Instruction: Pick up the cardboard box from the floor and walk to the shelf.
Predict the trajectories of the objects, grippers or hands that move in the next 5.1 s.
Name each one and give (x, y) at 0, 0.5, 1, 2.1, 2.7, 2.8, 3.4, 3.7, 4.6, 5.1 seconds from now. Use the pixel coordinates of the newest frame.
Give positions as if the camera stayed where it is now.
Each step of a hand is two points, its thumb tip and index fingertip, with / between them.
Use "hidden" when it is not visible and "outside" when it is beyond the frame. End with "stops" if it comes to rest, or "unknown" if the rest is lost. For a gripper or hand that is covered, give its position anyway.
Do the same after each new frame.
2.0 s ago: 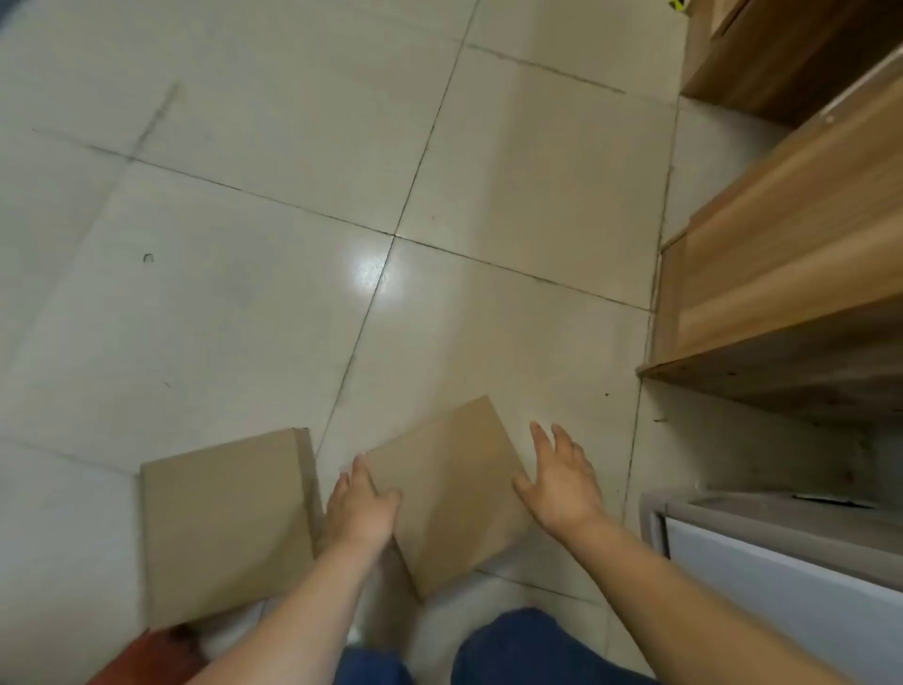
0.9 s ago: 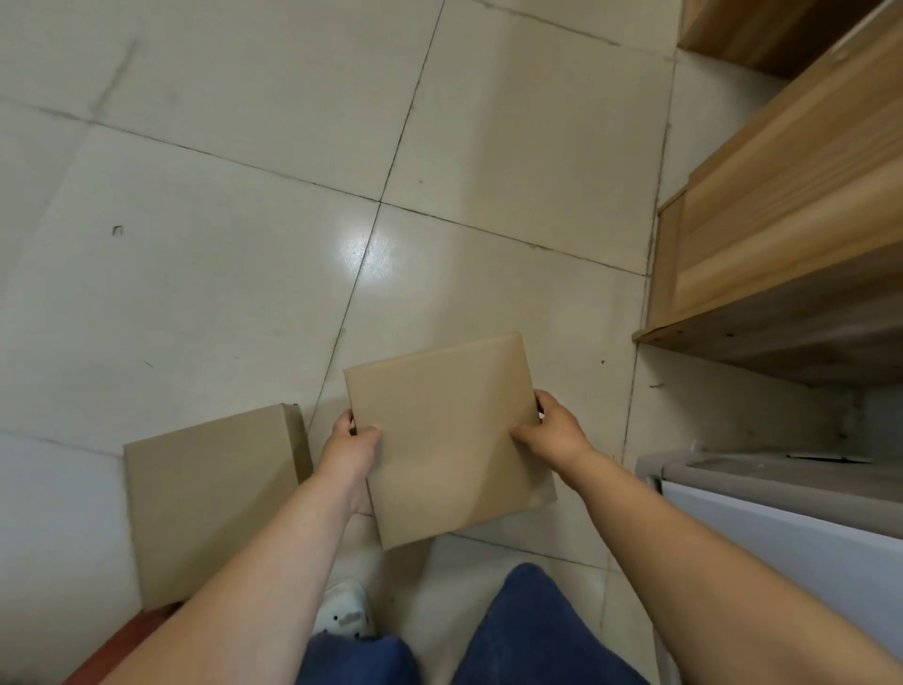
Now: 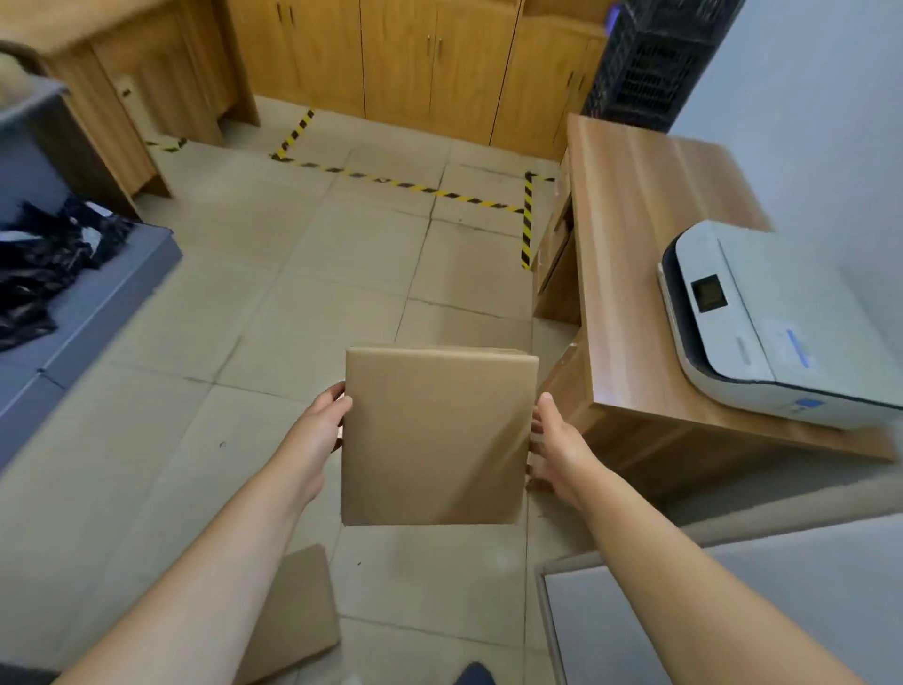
cardboard box labeled 枣庄: (437, 435) (481, 373) (516, 363) (447, 282) (403, 251) (385, 254) (363, 197) (407, 109) outside outside
left hand: (347, 399)/(356, 380) (313, 311)/(346, 330) (374, 300)/(383, 259) (393, 336)/(263, 322) (367, 376)/(275, 326) (315, 374)/(232, 300) (280, 297)/(241, 238) (333, 192)/(308, 141) (372, 28)/outside outside
right hand: (542, 395)/(516, 409) (646, 336)/(584, 379) (680, 308)/(610, 340) (527, 390)/(576, 341) (510, 349)/(634, 297) (549, 323)/(665, 266) (480, 301)/(537, 228) (478, 210)/(523, 160) (448, 25)/outside outside

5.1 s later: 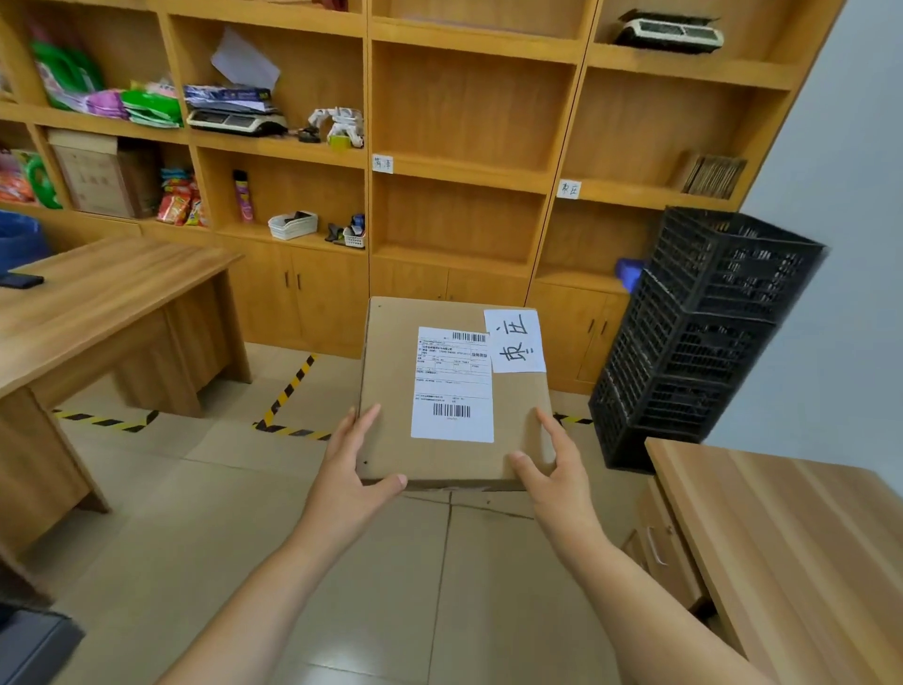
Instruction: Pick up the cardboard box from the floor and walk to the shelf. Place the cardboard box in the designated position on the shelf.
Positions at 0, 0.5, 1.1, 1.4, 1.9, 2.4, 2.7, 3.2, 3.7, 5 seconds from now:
cardboard box labeled 枣庄: (454, 391) (483, 275) (469, 234) (456, 216) (475, 212) (492, 188) (498, 178) (532, 185) (590, 189) (600, 157)
left hand: (404, 474)/(382, 401) (434, 317)/(438, 284) (430, 267)/(436, 244) (423, 246)/(428, 222) (453, 244)/(450, 221) (473, 220)/(469, 195) (479, 209)/(476, 184) (511, 213)/(512, 191) (569, 217)/(570, 195) (581, 179)/(586, 163)
right hand: (512, 451)/(535, 405) (512, 325)/(528, 300) (494, 271)/(506, 254) (478, 251)/(490, 237) (493, 243)/(502, 229) (506, 220)/(513, 205) (512, 208)/(520, 194) (544, 213)/(554, 199) (601, 217)/(611, 201) (606, 183)/(614, 167)

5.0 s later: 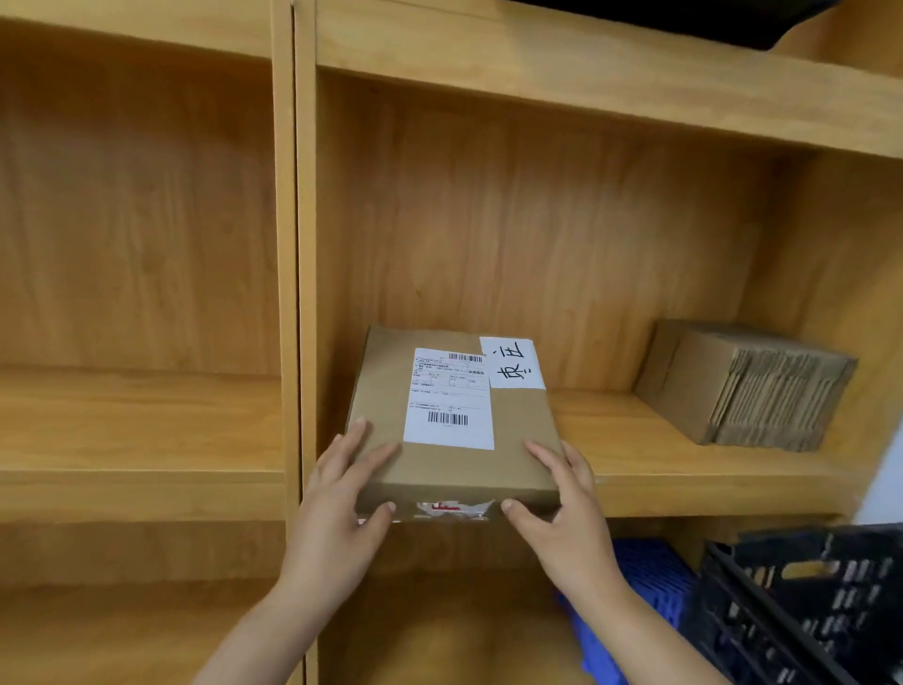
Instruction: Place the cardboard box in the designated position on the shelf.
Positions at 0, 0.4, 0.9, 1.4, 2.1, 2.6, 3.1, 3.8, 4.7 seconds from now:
cardboard box labeled 枣庄: (451, 421) (453, 411) (449, 398) (459, 390) (448, 405) (445, 408) (463, 401) (452, 433) hidden
left hand: (389, 504)/(400, 440) (384, 475)/(391, 419) (377, 454)/(384, 408) (368, 441)/(382, 398) (200, 665)/(202, 589) (360, 500)/(377, 434) (384, 463)/(412, 391) outside/(90, 660) unknown
right hand: (500, 505)/(521, 444) (500, 460)/(515, 410) (488, 428)/(496, 386) (482, 422)/(496, 374) (429, 453)/(443, 398) (470, 449)/(467, 391) (486, 440)/(478, 388) (306, 616)/(283, 545) unknown

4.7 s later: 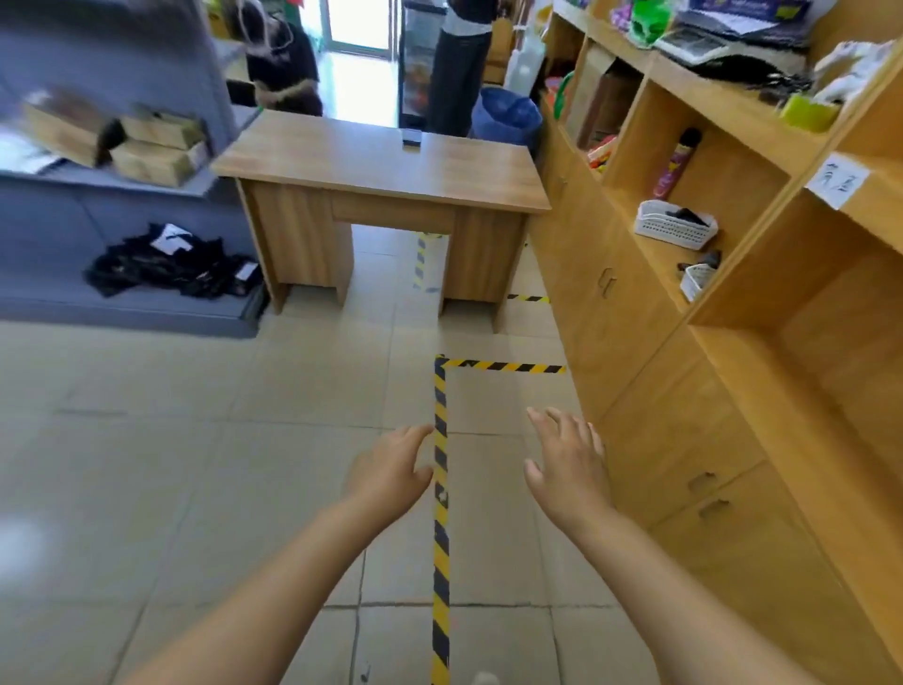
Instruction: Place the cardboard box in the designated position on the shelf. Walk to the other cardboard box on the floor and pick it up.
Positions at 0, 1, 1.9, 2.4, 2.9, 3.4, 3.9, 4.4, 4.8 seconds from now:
left hand: (429, 457)/(431, 417) (50, 534)/(25, 515) outside outside outside outside outside outside outside
right hand: (529, 457)/(531, 405) (178, 405)/(156, 391) outside outside outside outside outside outside outside

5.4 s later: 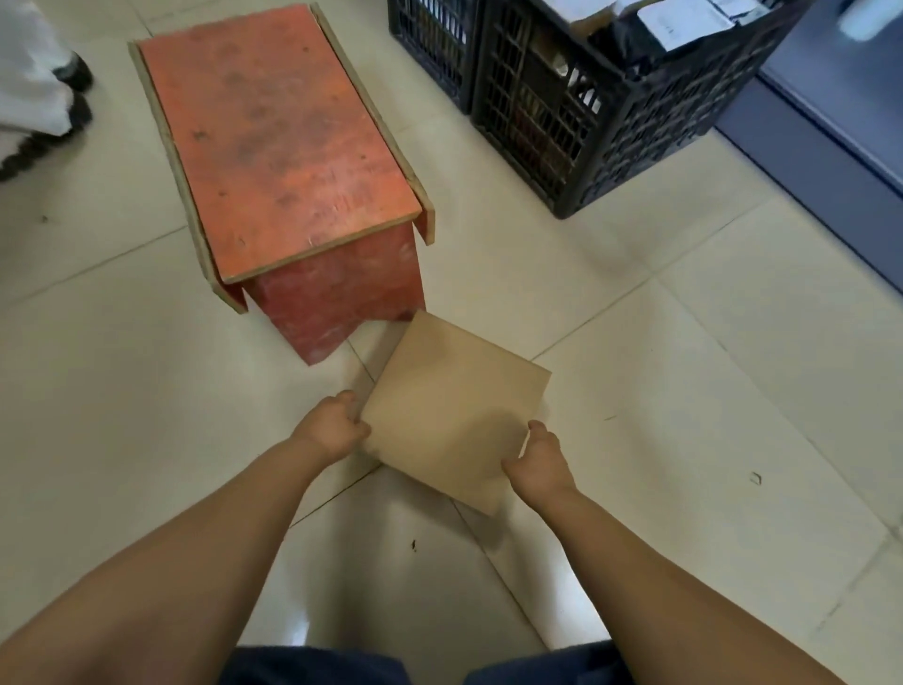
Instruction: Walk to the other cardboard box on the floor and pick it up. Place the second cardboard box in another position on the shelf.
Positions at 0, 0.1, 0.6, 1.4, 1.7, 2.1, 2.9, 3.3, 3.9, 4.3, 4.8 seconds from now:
cardboard box labeled 菏泽: (453, 411) (455, 412) (461, 418) (701, 368) outside hidden hidden hidden hidden hidden hidden
left hand: (367, 425)/(353, 395) (374, 424)/(354, 386) (394, 442)/(398, 406) (678, 480)/(498, 210) unknown
right hand: (507, 459)/(526, 425) (508, 454)/(524, 435) (508, 451)/(530, 430) outside unknown

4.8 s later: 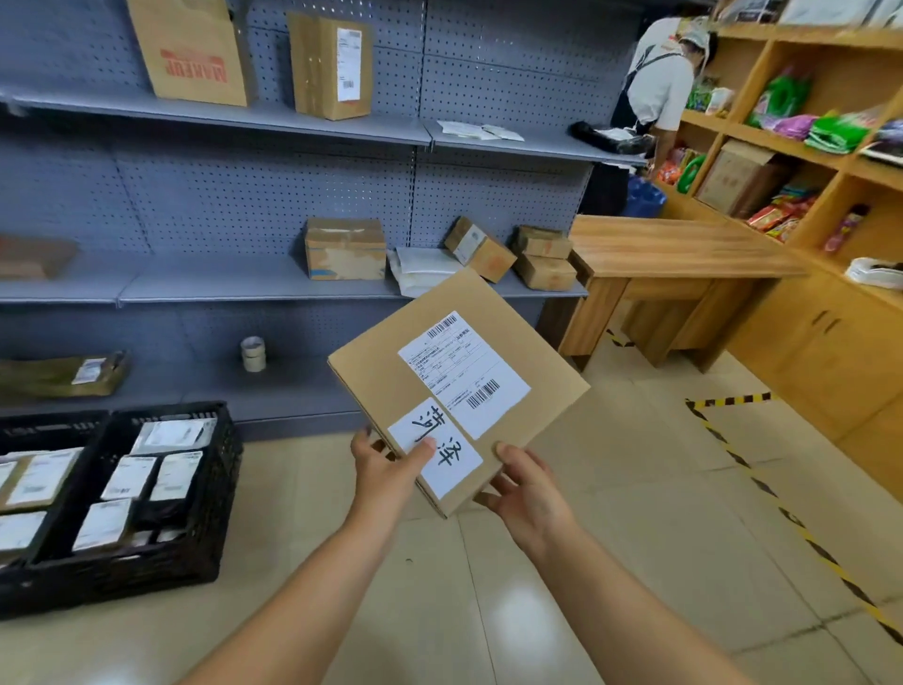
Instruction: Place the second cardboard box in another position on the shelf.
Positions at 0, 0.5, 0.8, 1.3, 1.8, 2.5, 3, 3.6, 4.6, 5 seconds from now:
cardboard box labeled 菏泽: (459, 387) (578, 415) (702, 422) outside outside outside outside outside outside outside
left hand: (431, 441)/(374, 419) (539, 456)/(487, 423) (646, 444)/(609, 415) (867, 474)/(822, 412) outside outside outside outside outside outside
right hand: (489, 452)/(488, 443) (658, 456)/(718, 451) (761, 472)/(809, 456) outside outside outside outside outside outside outside

